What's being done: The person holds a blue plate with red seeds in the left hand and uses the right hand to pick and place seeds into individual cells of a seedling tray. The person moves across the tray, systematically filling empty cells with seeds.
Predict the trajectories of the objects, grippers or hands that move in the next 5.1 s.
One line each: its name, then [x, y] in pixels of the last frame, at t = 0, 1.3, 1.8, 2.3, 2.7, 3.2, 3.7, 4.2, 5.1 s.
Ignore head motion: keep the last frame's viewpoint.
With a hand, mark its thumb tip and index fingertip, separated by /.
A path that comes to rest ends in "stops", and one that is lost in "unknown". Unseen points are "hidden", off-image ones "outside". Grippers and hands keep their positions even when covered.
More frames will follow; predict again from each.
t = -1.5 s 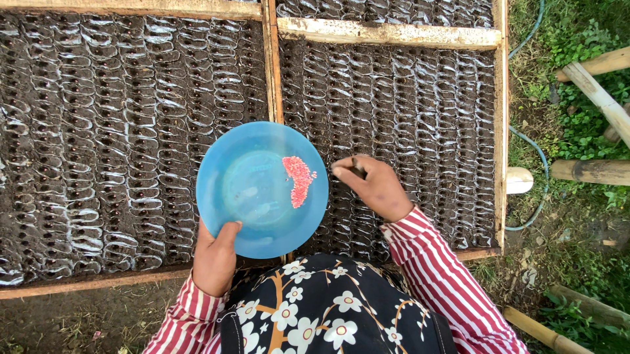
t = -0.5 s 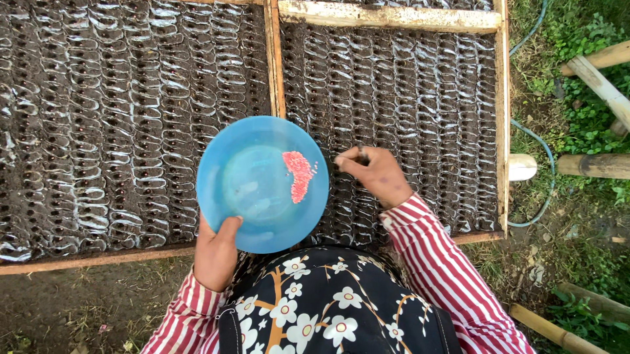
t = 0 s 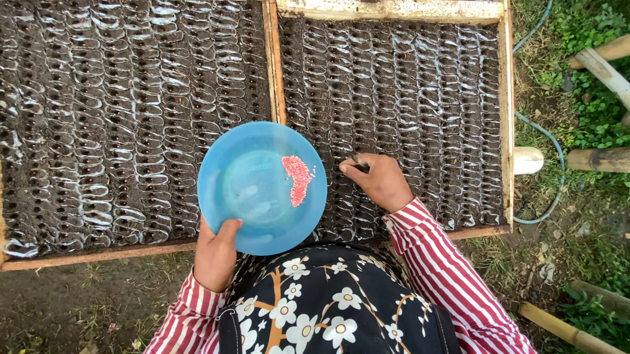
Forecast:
blue plastic plate with red seeds: [262, 188] [268, 196] [258, 198] [252, 199] [266, 201] [269, 202] [263, 202] [256, 205] [265, 211]
metal tweezers: [360, 164] [349, 173] [365, 172] [359, 189] [349, 182] [352, 180] [367, 185] [358, 200] [363, 190]
left hand: [241, 224]/[227, 192] [243, 230]/[232, 202] [234, 231]/[223, 204] [231, 237]/[215, 206] [242, 236]/[231, 206] [246, 238]/[237, 210] [241, 238]/[232, 212] [235, 245]/[220, 214] [244, 247]/[232, 220]
right hand: [345, 170]/[343, 167] [326, 178]/[328, 179] [343, 177]/[342, 177] [346, 190]/[348, 194] [328, 191]/[331, 186] [330, 180]/[331, 190] [344, 193]/[341, 191] [347, 203]/[348, 200] [341, 195]/[338, 197]

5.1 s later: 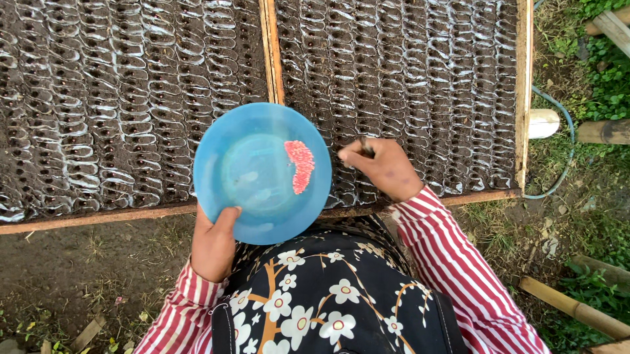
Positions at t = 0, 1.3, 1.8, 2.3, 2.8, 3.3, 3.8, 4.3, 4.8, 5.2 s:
blue plastic plate with red seeds: [262, 173] [267, 177] [253, 173] [243, 176] [246, 179] [262, 181] [264, 178] [254, 179] [269, 178] [270, 177]
metal tweezers: [366, 148] [357, 152] [368, 153] [360, 178] [355, 189] [362, 162] [365, 154] [358, 186] [363, 157] [365, 153]
left hand: [239, 209]/[227, 183] [244, 213]/[232, 184] [231, 213]/[219, 185] [218, 213]/[206, 189] [221, 214]/[208, 189] [235, 217]/[226, 193] [237, 214]/[227, 189] [227, 215]/[215, 192] [246, 215]/[234, 188] [246, 214]/[235, 188]
right hand: [342, 154]/[339, 157] [334, 155]/[332, 157] [346, 160]/[344, 161] [345, 182]/[355, 188] [350, 193]/[344, 186] [338, 167]/[339, 163] [339, 160]/[338, 164] [347, 191]/[348, 188] [336, 161]/[338, 159] [340, 158]/[335, 157]

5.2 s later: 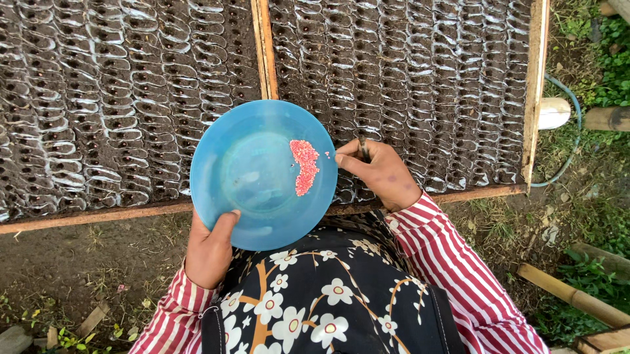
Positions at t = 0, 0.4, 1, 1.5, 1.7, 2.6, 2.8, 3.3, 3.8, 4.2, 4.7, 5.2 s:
blue plastic plate with red seeds: [264, 175] [253, 171] [256, 171] [270, 170] [271, 170] [271, 170] [276, 169] [276, 168] [273, 162] [258, 161] stops
metal tweezers: [363, 150] [392, 172] [382, 184] [375, 155] [367, 149] [384, 159] [372, 149] [377, 148] [399, 139] [383, 166] [384, 163] [387, 153]
left hand: [238, 214]/[227, 187] [231, 211]/[217, 186] [234, 210]/[220, 187] [242, 207]/[231, 183] [241, 207]/[233, 181] [244, 207]/[234, 183] [248, 206]/[239, 179] [246, 205]/[238, 175] [245, 202]/[237, 176] [234, 202]/[218, 176] stops
right hand: [336, 156]/[332, 153] [372, 179]/[370, 177] [369, 185]/[366, 182] [347, 162]/[348, 155] [338, 156]/[341, 154] [357, 161]/[358, 158] [343, 153]/[347, 149] [347, 150]/[343, 148] [365, 142]/[364, 139] [370, 168]/[368, 164] [371, 163]/[369, 161] [371, 155]/[369, 152]

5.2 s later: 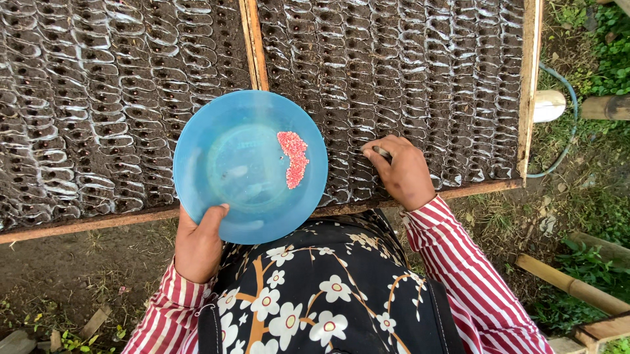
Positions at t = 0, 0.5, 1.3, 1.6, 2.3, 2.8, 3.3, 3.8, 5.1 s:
blue plastic plate with red seeds: [250, 167] [254, 167] [254, 167] [255, 166] [254, 167] [254, 168] [256, 168] [261, 166] [280, 160]
metal tweezers: [382, 152] [389, 144] [394, 139] [399, 141] [396, 139] [398, 144] [391, 161] [400, 151] [381, 136]
left hand: [231, 210]/[214, 182] [233, 208]/[216, 181] [232, 208]/[215, 178] [232, 208]/[215, 179] [231, 208]/[215, 181] [231, 209]/[216, 184] [232, 210]/[218, 188] [235, 204]/[224, 180] [252, 197]/[243, 170]
right hand: [366, 154]/[364, 151] [377, 139]/[371, 139] [413, 116]/[385, 139] [422, 115]/[389, 139] [419, 114]/[387, 136] [408, 125]/[385, 145] [362, 151]/[369, 162] [423, 120]/[394, 147] [354, 135]/[350, 143]

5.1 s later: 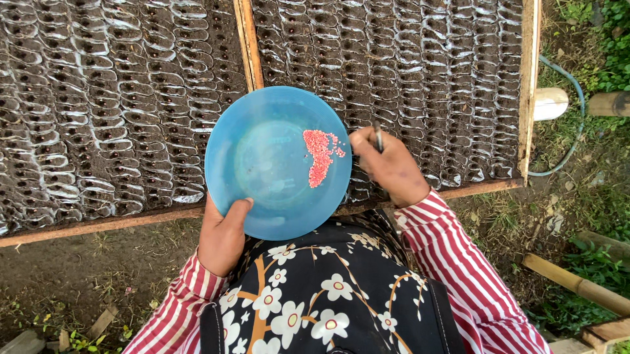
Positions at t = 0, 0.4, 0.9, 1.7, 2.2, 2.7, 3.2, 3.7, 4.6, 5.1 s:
blue plastic plate with red seeds: [278, 162] [280, 162] [263, 153] [253, 150] [252, 150] [265, 147] [282, 139] [276, 136] [249, 129] [267, 130]
metal tweezers: [378, 138] [379, 144] [404, 127] [388, 132] [416, 118] [409, 127] [383, 124] [384, 121] [381, 118] [369, 114]
left hand: [250, 200]/[241, 173] [249, 199]/[243, 172] [238, 195]/[227, 164] [231, 195]/[208, 163] [227, 188]/[208, 160] [239, 178]/[219, 150] [253, 171]/[238, 143] [246, 170]/[235, 143] [225, 168]/[209, 139] [240, 168]/[232, 142]
right hand: [350, 137]/[347, 145] [345, 150]/[348, 149] [369, 136]/[368, 133] [366, 137]/[363, 132] [425, 106]/[399, 119] [386, 121]/[376, 120] [352, 128]/[353, 128] [350, 127]/[349, 128] [361, 122]/[360, 118] [339, 121]/[340, 118]

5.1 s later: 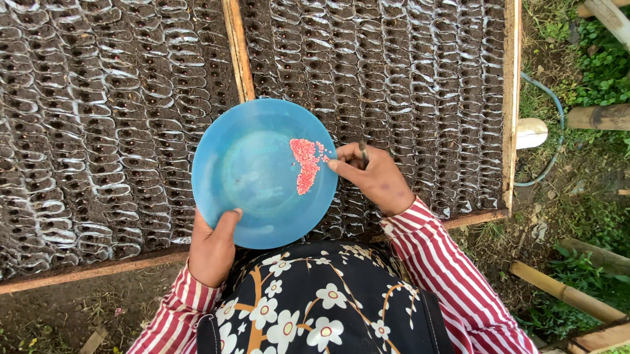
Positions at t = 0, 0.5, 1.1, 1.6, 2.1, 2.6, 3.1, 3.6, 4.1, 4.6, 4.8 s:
metal tweezers: [363, 156] [389, 143] [376, 141] [364, 147] [382, 130] [376, 131] [362, 144] [366, 143] [382, 113] [372, 117] [369, 111]
left hand: [239, 212]/[230, 186] [232, 209]/[223, 183] [233, 208]/[222, 185] [240, 208]/[233, 184] [235, 207]/[227, 181] [237, 206]/[230, 180] [240, 204]/[234, 178] [241, 204]/[234, 178] [234, 204]/[225, 176] stops
right hand: [335, 164]/[335, 159] [352, 146]/[350, 142] [356, 142]/[351, 138] [330, 149]/[327, 146] [355, 129]/[352, 129] [352, 134]/[347, 131] [330, 148]/[330, 153] [332, 153]/[331, 146] [353, 120]/[353, 117] [354, 121]/[354, 117] [351, 117]/[351, 112]

